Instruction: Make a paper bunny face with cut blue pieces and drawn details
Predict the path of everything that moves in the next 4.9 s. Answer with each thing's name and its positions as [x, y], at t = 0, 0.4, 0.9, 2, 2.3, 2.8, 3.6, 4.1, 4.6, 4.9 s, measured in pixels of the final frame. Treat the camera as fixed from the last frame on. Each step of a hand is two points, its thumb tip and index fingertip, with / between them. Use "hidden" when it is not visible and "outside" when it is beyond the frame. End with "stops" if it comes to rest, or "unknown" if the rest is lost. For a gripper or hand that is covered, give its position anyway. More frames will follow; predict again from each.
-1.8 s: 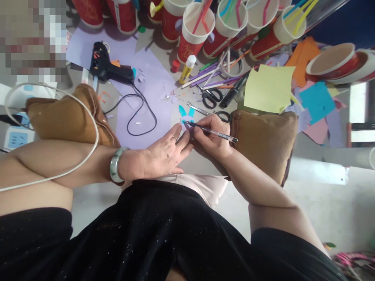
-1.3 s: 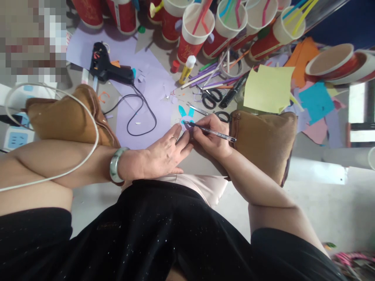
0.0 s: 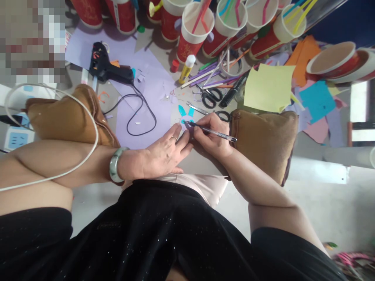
black and clear pen: [212, 131] [212, 131] [213, 132] [213, 131] [211, 131] [211, 131] [212, 131] [227, 130] [234, 130] [231, 130]
right hand: [194, 127]/[196, 127] [194, 127]/[197, 128] [194, 127]/[197, 129] [194, 127]/[197, 128] [194, 127]/[197, 127] [194, 127]/[196, 127] [193, 127]/[196, 127] [205, 121]/[207, 121] [213, 121]/[212, 116] [212, 121]/[213, 117]

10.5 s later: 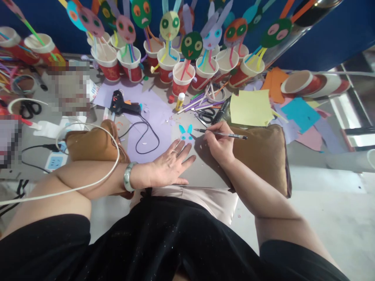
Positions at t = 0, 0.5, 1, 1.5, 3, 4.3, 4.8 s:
black and clear pen: [220, 133] [220, 132] [221, 130] [222, 132] [214, 147] [215, 141] [212, 138]
left hand: [186, 181]/[193, 155] [187, 180]/[193, 155] [192, 191]/[190, 180] [188, 172]/[187, 161] [184, 179]/[191, 156] [186, 176]/[194, 153] [186, 176]/[192, 153]
right hand: [206, 132]/[208, 132] [206, 130]/[209, 131] [207, 128]/[210, 130] [208, 129]/[211, 131] [199, 146]/[203, 147] [202, 140]/[205, 141] [202, 134]/[200, 134]

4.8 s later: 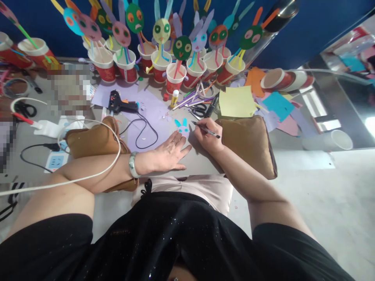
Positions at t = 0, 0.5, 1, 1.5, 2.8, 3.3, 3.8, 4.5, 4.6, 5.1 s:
black and clear pen: [206, 130] [197, 118] hidden hidden [201, 132] stops
tiny orange paper scrap: hidden hidden hidden [177, 109] hidden [187, 126] [187, 127] stops
left hand: [185, 167]/[189, 146] [186, 166]/[190, 146] [186, 165]/[188, 147] [185, 165]/[188, 146] [188, 134]/[188, 135] [186, 127]/[185, 129] [185, 126]/[184, 131] stops
right hand: [197, 126]/[196, 127] [200, 125]/[192, 125] [179, 113]/[177, 113] [179, 114]/[176, 116] [187, 115]/[194, 119] [189, 122]/[190, 129] [187, 125]/[193, 130] [185, 126]/[189, 132] [185, 126]/[189, 132] [186, 132]/[189, 135]

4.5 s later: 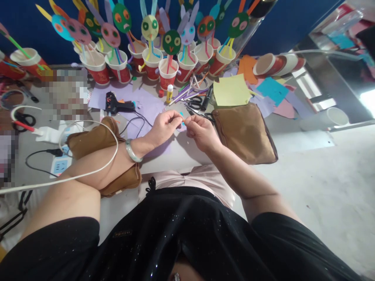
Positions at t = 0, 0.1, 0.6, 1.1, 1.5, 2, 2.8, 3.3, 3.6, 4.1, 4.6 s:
large black-handled scissors: hidden hidden [201, 117] [201, 117] [202, 118] [203, 118] [207, 116] [218, 76] [220, 68] [223, 84] [215, 91]
tiny orange paper scrap: [183, 120] [184, 120] [183, 121] [180, 118] [181, 118] [181, 117] [183, 98] [177, 95] [178, 98] [186, 106] [191, 110]
left hand: [182, 119]/[182, 124] [182, 120]/[182, 123] [183, 121]/[182, 124] [180, 117]/[180, 120] [181, 117]/[180, 120] [180, 117]/[181, 120] [182, 98]/[183, 100] [178, 95]/[177, 97] [178, 99]/[178, 102] [186, 105]/[185, 108] [190, 110]/[187, 113]
right hand: [182, 118]/[187, 124] [183, 118]/[187, 124] [184, 124]/[188, 127] [215, 121]/[212, 120] [209, 121]/[209, 118] [213, 122]/[212, 120] [211, 122]/[211, 122] [207, 96]/[211, 98] [214, 89]/[202, 99] [201, 108]/[202, 113] [193, 108]/[191, 113]

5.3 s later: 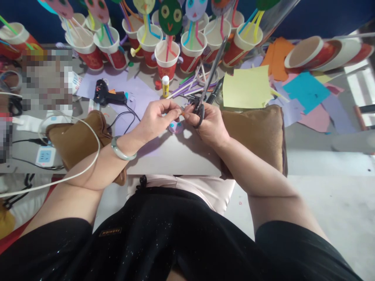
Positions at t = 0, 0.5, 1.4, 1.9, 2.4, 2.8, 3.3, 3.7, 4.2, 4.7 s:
large black-handled scissors: [203, 95] [204, 94] [183, 108] [180, 110] [180, 108] [180, 110] [182, 110] [181, 111] [182, 111] [204, 93]
tiny orange paper scrap: [182, 112] [183, 113] [173, 99] [171, 100] [171, 98] [172, 99] [173, 99] [173, 98] [171, 97] [176, 101]
left hand: [182, 112]/[179, 115] [183, 116]/[180, 117] [173, 98]/[171, 101] [175, 96]/[170, 102] [176, 95]/[170, 102] [174, 96]/[171, 101] [176, 95]/[172, 101] [173, 94]/[170, 101] [173, 95]/[168, 101] [174, 101]/[173, 104]
right hand: [181, 111]/[186, 116] [182, 113]/[186, 116] [171, 129]/[193, 122] [170, 128]/[192, 123] [172, 126]/[193, 122] [172, 126]/[194, 122] [174, 124]/[194, 122] [173, 124]/[194, 123] [174, 124]/[194, 122] [189, 112]/[196, 120]

